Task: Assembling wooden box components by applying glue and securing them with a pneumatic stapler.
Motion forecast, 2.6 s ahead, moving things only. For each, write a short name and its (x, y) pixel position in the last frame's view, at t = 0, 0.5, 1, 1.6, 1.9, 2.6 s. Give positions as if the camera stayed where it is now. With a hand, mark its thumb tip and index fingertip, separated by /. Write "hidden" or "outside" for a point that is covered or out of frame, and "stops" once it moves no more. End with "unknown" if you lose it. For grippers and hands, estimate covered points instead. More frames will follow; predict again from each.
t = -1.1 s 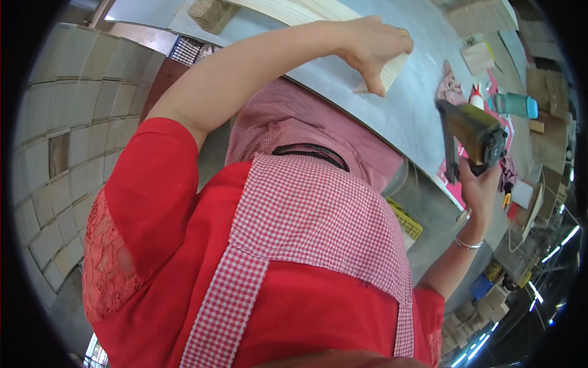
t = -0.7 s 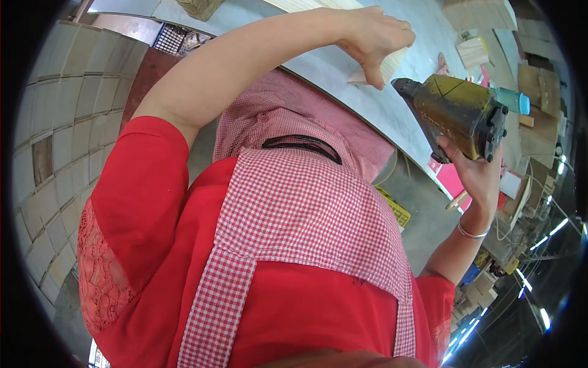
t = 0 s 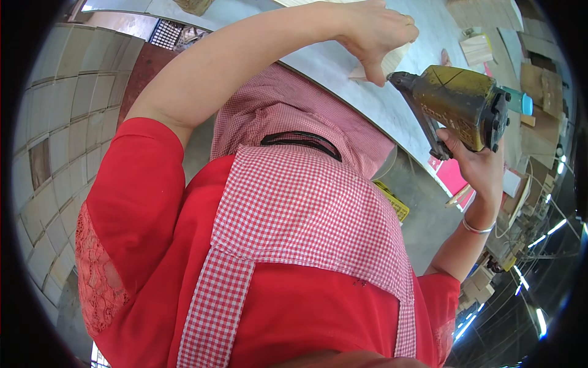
yellow and black pneumatic stapler: (457, 105) (463, 92) (465, 73) (481, 98) (477, 148) (468, 152)
long pale wooden panel with end piece: (317, 2) outside outside outside (317, 17) outside
left hand: (376, 77)/(399, 39) (373, 76)/(396, 41) (370, 77)/(422, 27) (378, 65)/(423, 24) (361, 21)/outside outside
right hand: (443, 131)/(455, 110) (451, 118)/(461, 101) (456, 97)/(462, 84) (467, 113)/(476, 112) (465, 161)/(479, 155) (464, 140)/(479, 138)

